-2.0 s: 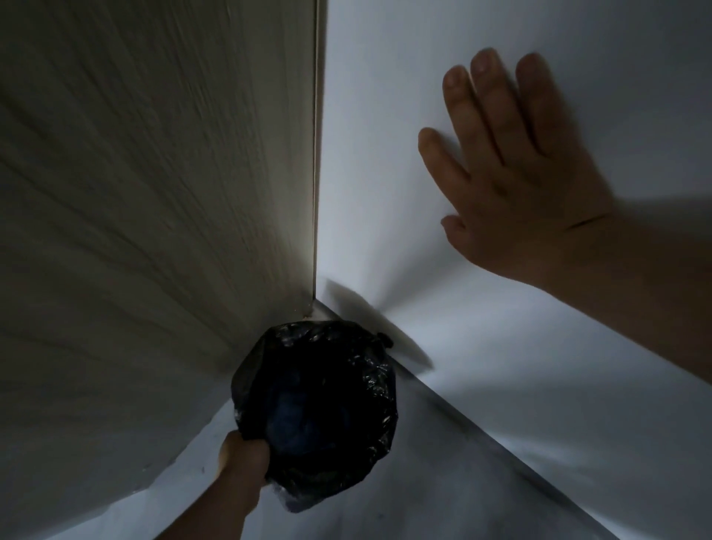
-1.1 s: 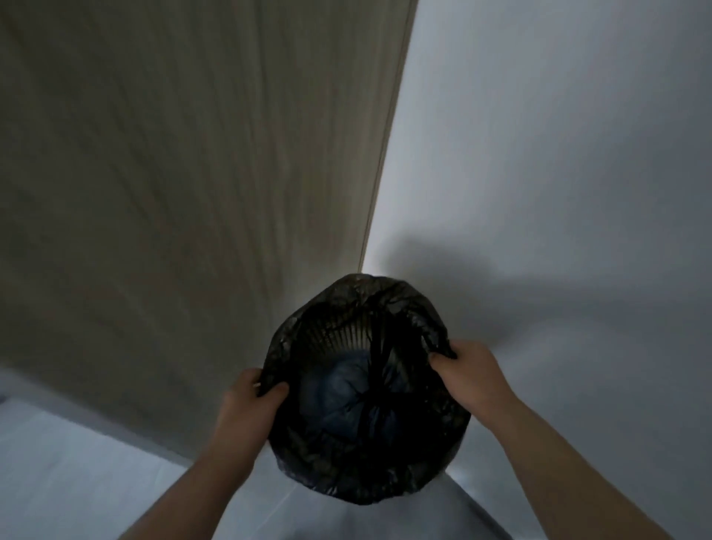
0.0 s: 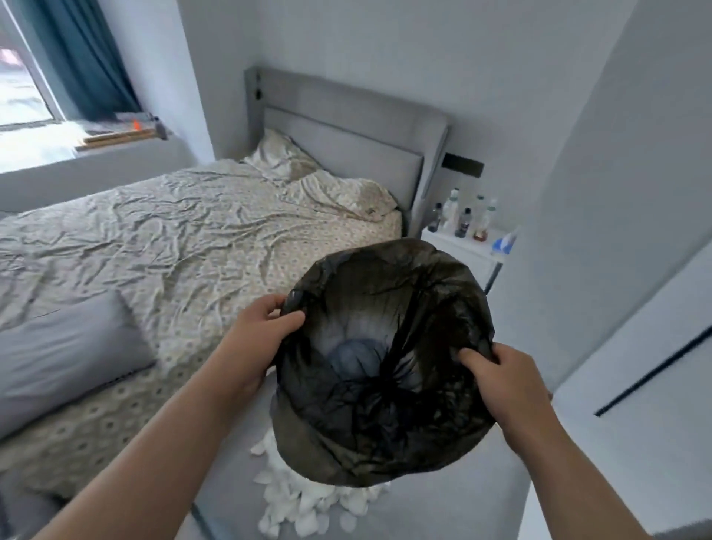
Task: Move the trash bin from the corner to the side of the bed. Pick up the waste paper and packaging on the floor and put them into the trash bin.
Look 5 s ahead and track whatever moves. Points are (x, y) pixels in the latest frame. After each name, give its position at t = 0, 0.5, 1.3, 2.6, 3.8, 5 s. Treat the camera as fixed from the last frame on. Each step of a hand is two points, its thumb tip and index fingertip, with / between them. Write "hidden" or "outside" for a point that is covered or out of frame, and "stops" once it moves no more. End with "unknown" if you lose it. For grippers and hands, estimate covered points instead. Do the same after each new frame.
trash bin with black liner: (383, 362) (337, 269) (312, 218) (278, 376) (281, 383) (281, 382)
left hand: (303, 317)/(308, 313) (271, 248)/(275, 241) (277, 199)/(280, 196) (255, 381)/(254, 379) (262, 381)/(260, 379) (308, 431)/(302, 435)
right hand: (460, 349)/(470, 373) (390, 250)/(393, 265) (355, 216)/(360, 224) (306, 368)/(304, 363) (311, 372)/(310, 365) (341, 461)/(348, 455)

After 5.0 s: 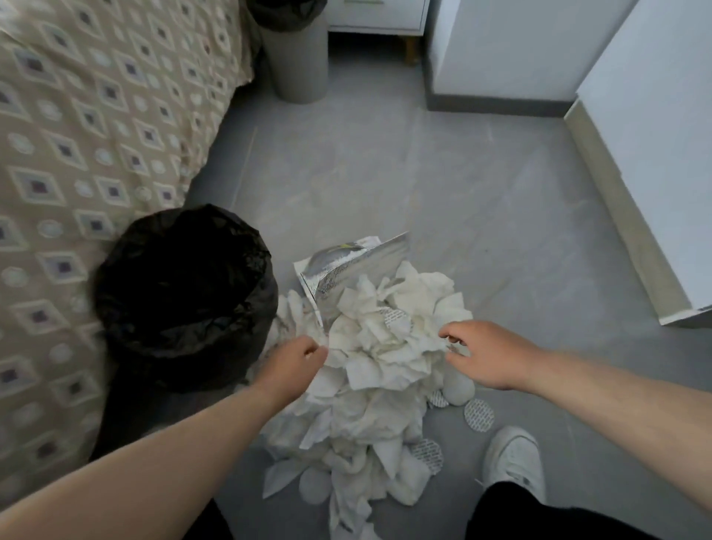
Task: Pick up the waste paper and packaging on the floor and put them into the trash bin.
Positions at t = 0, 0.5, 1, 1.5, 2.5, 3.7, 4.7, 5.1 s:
crumpled white tissue: (328, 379) (328, 379) (331, 371) (344, 347) (181, 259) (204, 313) stops
crumpled tissue with printed scrap: (395, 325) (395, 325) (387, 329) (405, 308) (406, 307) (381, 217) (195, 235) (222, 281)
left hand: (325, 347)/(315, 363) (329, 391)/(307, 356) (310, 380)/(320, 373) (322, 324)/(325, 317) (137, 233)/(133, 232) (151, 320)/(136, 293) (162, 328)/(136, 289) (171, 333)/(139, 291)
right hand: (442, 352)/(437, 332) (378, 366)/(386, 315) (401, 339)/(391, 339) (430, 304)/(421, 304) (421, 300)/(401, 288) (380, 216)/(350, 201) (182, 212)/(164, 208) (199, 297)/(194, 274)

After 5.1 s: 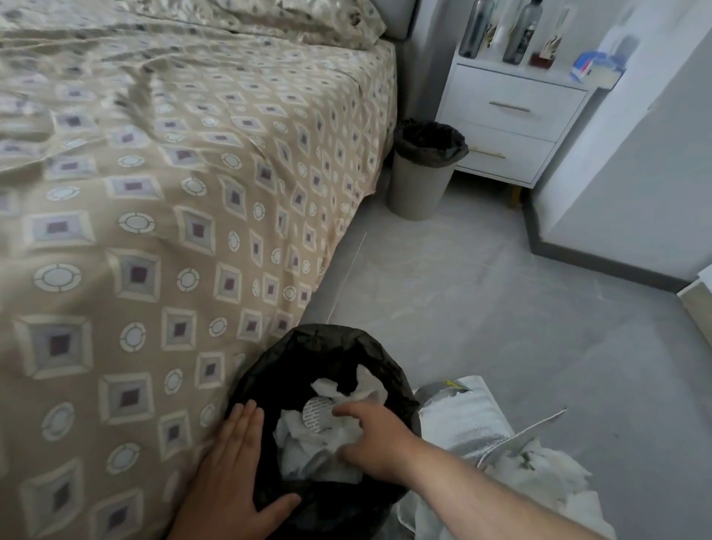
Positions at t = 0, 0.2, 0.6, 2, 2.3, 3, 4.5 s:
silver foil packaging bag: (473, 423) (473, 423) (473, 423) (472, 429) (468, 427) (555, 389) (351, 387)
white tissue sheets: hidden hidden outside (494, 510) (522, 525) (594, 516) (535, 513)
left hand: (297, 489)/(261, 408) (300, 488)/(266, 413) outside/(518, 478) (439, 472)/(443, 463) (458, 490)/(441, 464) (493, 377)/(486, 388) (288, 434)/(289, 424)
right hand: (338, 446)/(328, 406) (352, 449)/(337, 415) (639, 504)/(635, 507) (515, 507)/(502, 495) (545, 528)/(552, 532) (615, 502)/(614, 502) (556, 524)/(571, 525)

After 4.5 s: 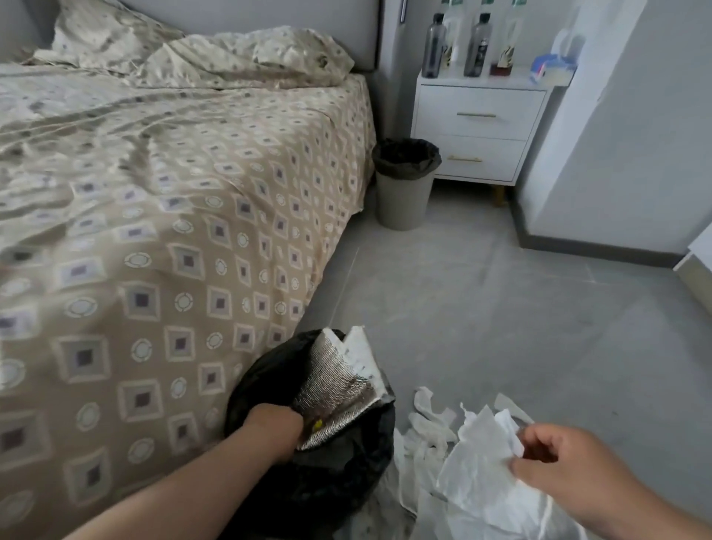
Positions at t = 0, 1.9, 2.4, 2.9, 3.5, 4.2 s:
white tissue sheets: (487, 468) (303, 435) (324, 464) (319, 444) stops
white tissue bunch: hidden hidden hidden hidden (484, 522) (460, 510)
left hand: (285, 430)/(287, 423) (278, 482)/(255, 441) unknown
right hand: (506, 475)/(520, 475) (323, 422)/(316, 427) (293, 462)/(298, 458) (322, 445)/(308, 416) outside/(587, 521) outside/(565, 497)

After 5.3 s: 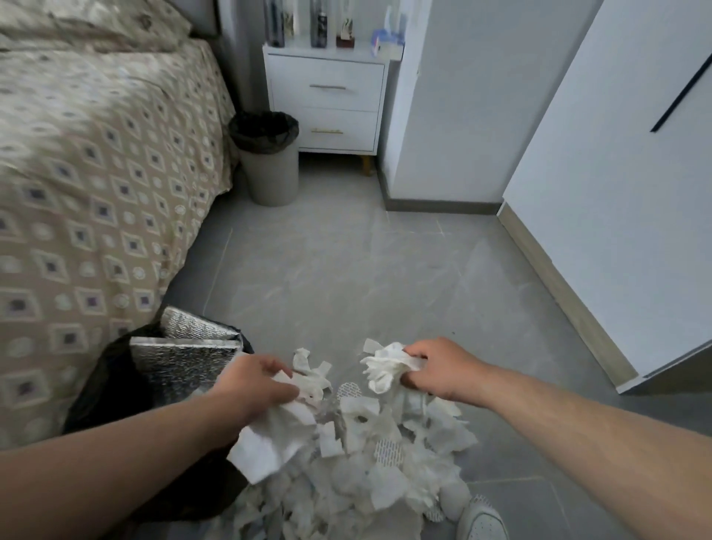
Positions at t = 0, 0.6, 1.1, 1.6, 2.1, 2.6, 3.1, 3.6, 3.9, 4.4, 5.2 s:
white tissue bunch: (276, 429) (200, 391) (170, 431) (210, 421) (203, 410) stops
crumpled white tissue wad: (389, 367) (360, 372) (359, 395) (351, 397) (235, 401) (164, 425) (173, 423) stops
crumpled white tissue: hidden hidden hidden hidden hidden hidden hidden (355, 419) (355, 419) (359, 419) (346, 407)
white tissue piece: hidden hidden hidden hidden hidden hidden hidden (430, 406) (430, 406) (437, 412) (402, 400)
left hand: (300, 395)/(294, 383) (211, 343)/(206, 336) (141, 407)/(137, 396) (200, 406)/(176, 394) (118, 451)/(105, 419) (114, 479)/(88, 415) (105, 432)/(109, 391) (358, 437)/(344, 420) (381, 486)/(360, 426) (338, 429)/(349, 427) (337, 390)/(343, 380)
right hand: (401, 377)/(399, 376) (365, 378)/(360, 371) (363, 394)/(359, 391) (354, 396)/(345, 392) (221, 393)/(235, 386) (152, 419)/(158, 387) (153, 408)/(144, 382) (426, 400)/(424, 388) (458, 418)/(455, 410) (460, 425)/(455, 407) (424, 403)/(430, 407)

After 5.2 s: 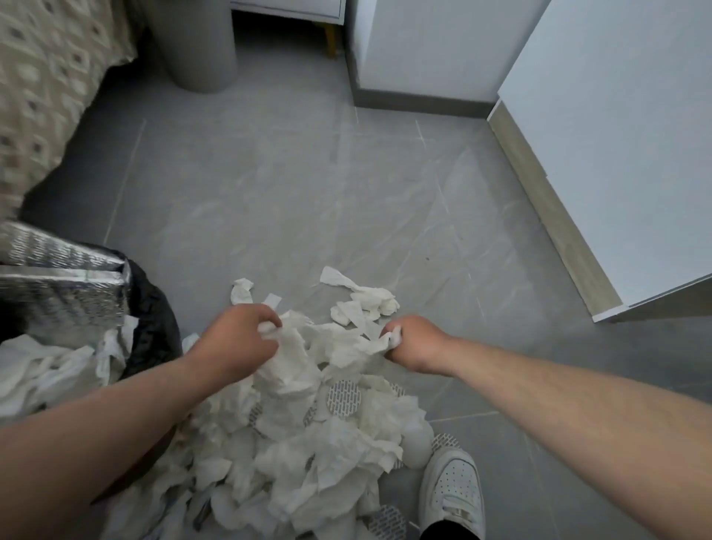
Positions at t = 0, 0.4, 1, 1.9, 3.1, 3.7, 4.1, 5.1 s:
crumpled white tissue: (287, 359) (107, 303) (69, 381) outside hidden hidden hidden hidden
white tissue piece: (362, 345) (303, 271) (192, 294) (13, 363) (23, 384) (23, 384) (23, 384) hidden
white tissue with printed scrap: hidden (291, 395) (291, 395) (291, 395) (291, 395) (290, 391) (291, 380) outside
large white tissue clump: (328, 462) (328, 462) (328, 462) (328, 462) (328, 462) (328, 462) (334, 457) (208, 353)
left hand: (275, 338)/(284, 324) (81, 292)/(74, 265) (27, 373)/(45, 349) outside (292, 434)/(284, 361) (271, 418)/(284, 377) (277, 405)/(283, 362) outside
right hand: (390, 348)/(396, 355) (304, 292)/(297, 288) (185, 307)/(177, 301) outside (395, 385)/(399, 379) (351, 431)/(365, 390) (357, 436)/(352, 435) (279, 309)/(275, 315)

